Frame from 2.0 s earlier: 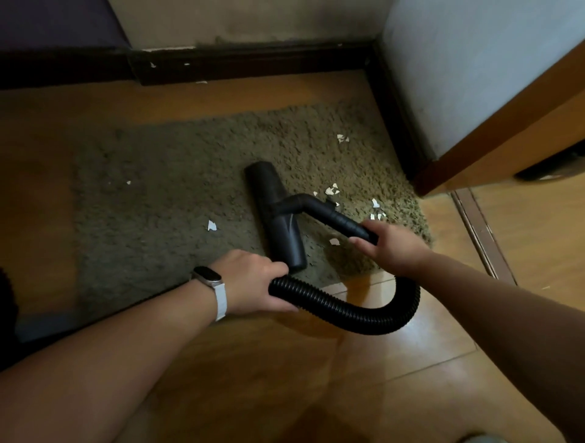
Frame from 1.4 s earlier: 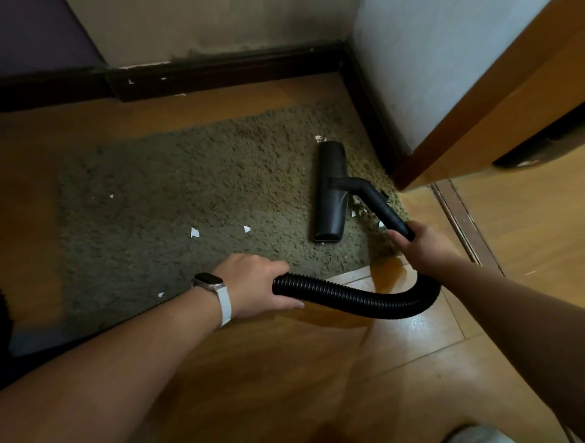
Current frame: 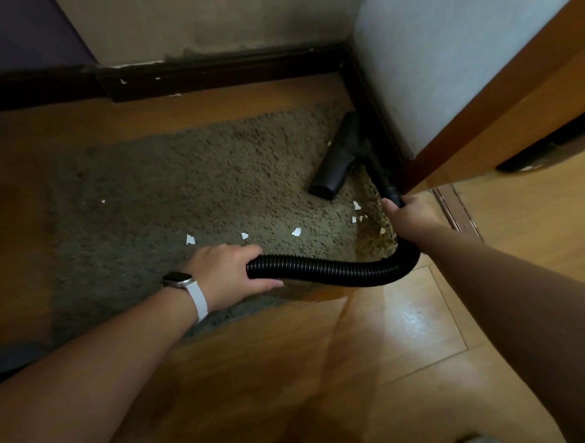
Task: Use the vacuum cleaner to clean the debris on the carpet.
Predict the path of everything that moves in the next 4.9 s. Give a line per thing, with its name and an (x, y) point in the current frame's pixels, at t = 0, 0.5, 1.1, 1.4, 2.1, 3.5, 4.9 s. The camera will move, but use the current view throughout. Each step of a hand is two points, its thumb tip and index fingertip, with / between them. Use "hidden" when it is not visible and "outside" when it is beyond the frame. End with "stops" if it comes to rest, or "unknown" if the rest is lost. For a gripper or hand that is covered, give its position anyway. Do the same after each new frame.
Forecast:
black vacuum hose with floor nozzle: (342, 153) (334, 154) (323, 138) (289, 150) (299, 123) (261, 211) (234, 227)
left hand: (283, 279)/(260, 263) (275, 290)/(252, 275) (275, 288)/(253, 271) (276, 293)/(255, 276) (263, 284)/(241, 270) (276, 317)/(263, 293) (262, 333)/(247, 307)
right hand: (383, 199)/(389, 209) (375, 197)/(381, 207) (363, 180)/(369, 191) (342, 184)/(352, 188) (342, 156)/(348, 163) (339, 230)/(343, 227) (313, 235)/(318, 230)

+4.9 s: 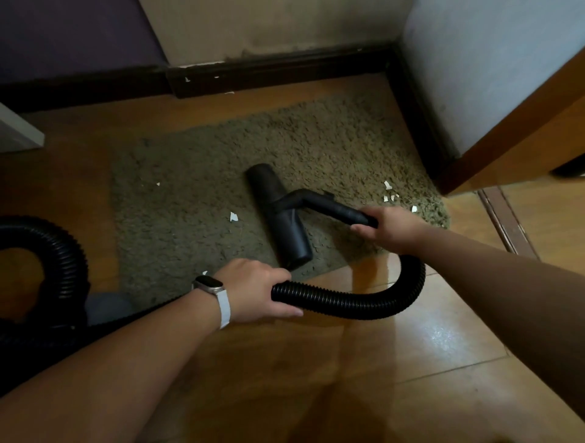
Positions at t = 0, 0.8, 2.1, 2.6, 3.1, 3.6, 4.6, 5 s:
black vacuum hose with floor nozzle: (280, 212) (235, 212) (197, 259) (249, 233) (239, 281) (255, 254) (319, 189) (404, 176)
left hand: (301, 309)/(287, 286) (283, 317)/(269, 295) (279, 344)/(263, 318) (296, 332)/(282, 306) (314, 352)/(297, 324) (315, 349)/(299, 319) (314, 292)/(298, 272) (333, 271)/(312, 252)
right hand: (353, 225)/(357, 221) (314, 219)/(323, 218) (283, 249)/(286, 234) (326, 229)/(330, 221) (325, 259)/(325, 248) (334, 247)/(335, 235) (387, 226)/(391, 227) (443, 232)/(446, 243)

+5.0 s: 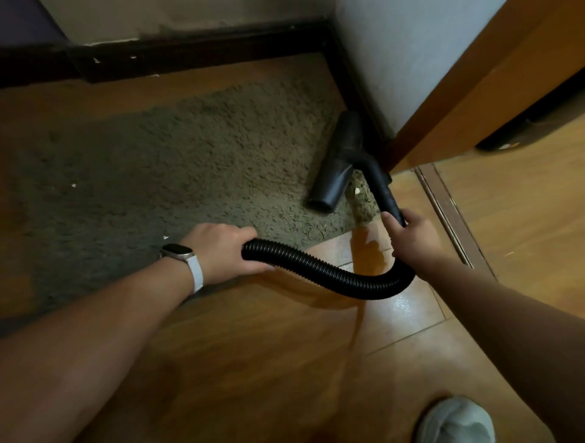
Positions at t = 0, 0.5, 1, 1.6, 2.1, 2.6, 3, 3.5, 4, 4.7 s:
black vacuum hose with floor nozzle: (339, 160) (328, 176) (355, 199) (350, 196) (326, 193) (381, 226) (338, 201) (369, 215) (349, 210) (310, 207)
left hand: (276, 263)/(255, 246) (274, 278)/(256, 259) (277, 293)/(263, 270) (272, 303)/(263, 277) (276, 301)/(268, 275) (286, 313)/(276, 287) (278, 304)/(269, 278) (301, 311)/(285, 287) (300, 313)/(287, 289) (284, 314)/(271, 290)
right hand: (381, 213)/(385, 223) (375, 229)/(381, 234) (383, 269)/(390, 278) (381, 265)/(390, 272) (375, 251)/(385, 254) (402, 302)/(407, 312) (382, 274)/(390, 273) (407, 285)/(412, 291) (401, 279)/(409, 278) (371, 267)/(381, 265)

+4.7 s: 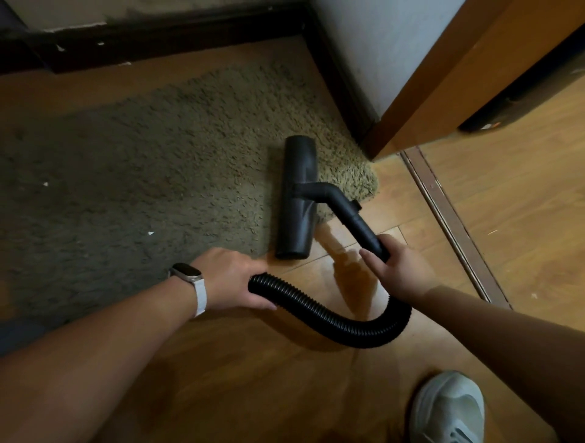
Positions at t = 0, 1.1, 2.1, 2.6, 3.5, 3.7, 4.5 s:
black vacuum hose with floor nozzle: (298, 195) (152, 204) (42, 201) outside (11, 172) outside outside
left hand: (277, 303)/(263, 280) (188, 301)/(163, 282) (78, 297)/(73, 267) (48, 283)/(43, 259) (60, 283)/(45, 263) (62, 287)/(51, 264) (57, 286)/(55, 265)
right hand: (361, 251)/(371, 249) (237, 202)/(256, 200) (153, 203)/(175, 199) (92, 167)/(120, 164) (122, 173)/(148, 172) (105, 177)/(132, 176) (96, 163)/(124, 159)

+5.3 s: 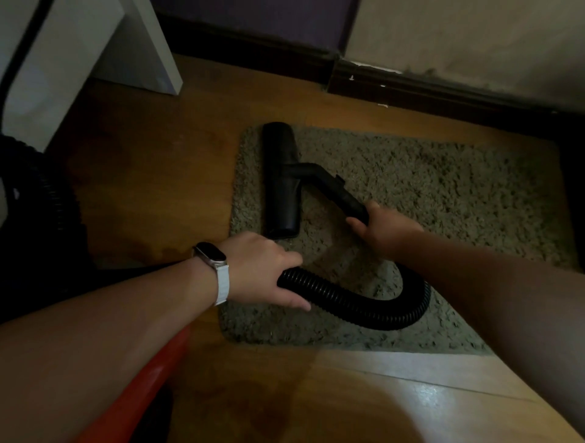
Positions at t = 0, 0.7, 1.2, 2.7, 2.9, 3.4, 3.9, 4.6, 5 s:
black vacuum hose with floor nozzle: (282, 177) (297, 181) (313, 159) (321, 167) (280, 173) (272, 191) (305, 196) (315, 203) (324, 208)
left hand: (311, 306)/(291, 273) (315, 307)/(295, 276) (315, 305)/(298, 273) (312, 311)/(294, 280) (308, 317)/(294, 284) (310, 325)/(297, 287) (330, 362)/(310, 311) (339, 380)/(306, 327) (328, 394)/(304, 341)
right hand: (347, 216)/(364, 213) (365, 221)/(379, 227) (379, 208)/(395, 211) (380, 217)/(393, 225) (346, 213)/(361, 214) (350, 228)/(367, 228) (402, 264)/(412, 252) (400, 287)/(407, 275) (391, 311)/(382, 277)

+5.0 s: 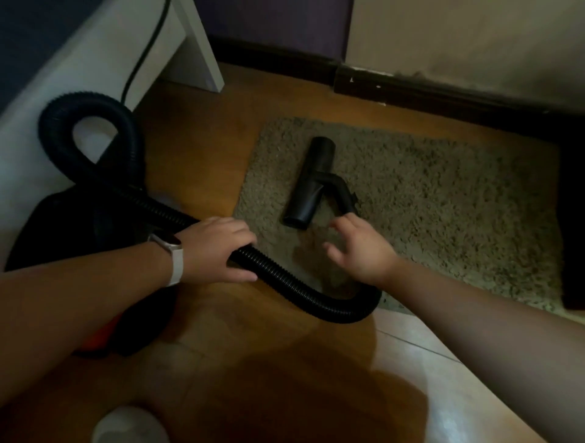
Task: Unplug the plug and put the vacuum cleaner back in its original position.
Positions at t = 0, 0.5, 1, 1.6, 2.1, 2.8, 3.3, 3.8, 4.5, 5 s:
left hand: (258, 276)/(256, 250) (135, 268)/(143, 217) (11, 298)/(8, 234) (41, 319)/(37, 257) (58, 314)/(40, 259) outside/(2, 255) (14, 210)/(16, 162) unknown
right hand: (326, 244)/(330, 224) (188, 248)/(190, 207) (69, 287)/(72, 242) (28, 282)/(29, 246) (12, 286)/(26, 249) (23, 278)/(21, 245) (96, 187)/(98, 144) unknown

